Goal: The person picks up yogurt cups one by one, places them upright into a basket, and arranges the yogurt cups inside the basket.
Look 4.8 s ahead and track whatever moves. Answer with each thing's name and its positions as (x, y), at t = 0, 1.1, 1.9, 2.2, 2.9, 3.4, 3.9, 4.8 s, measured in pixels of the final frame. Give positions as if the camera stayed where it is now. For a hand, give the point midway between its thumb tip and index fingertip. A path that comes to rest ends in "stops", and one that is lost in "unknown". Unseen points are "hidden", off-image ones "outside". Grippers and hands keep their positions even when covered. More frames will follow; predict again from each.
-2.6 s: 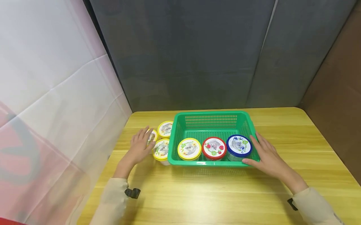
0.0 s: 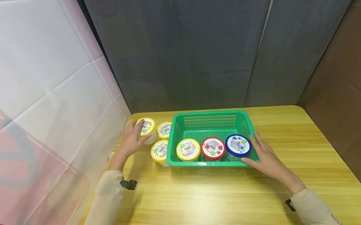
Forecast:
yogurt cup with yellow lid: (146, 129) (160, 119) (178, 116) (182, 117) (188, 122) (189, 126) (189, 129) (190, 131)
left hand: (140, 127) (154, 117) (171, 112) (174, 113) (180, 119) (181, 123) stops

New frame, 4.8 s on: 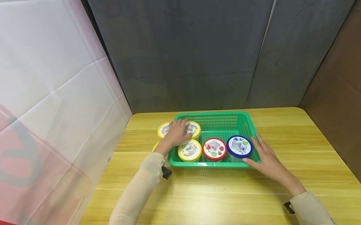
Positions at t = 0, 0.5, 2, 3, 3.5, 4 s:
yogurt cup with yellow lid: (156, 148) (156, 148) (166, 152) (161, 151) (155, 143) (156, 133)
left hand: (182, 125) (168, 125) (157, 150) (150, 148) (145, 141) (146, 130)

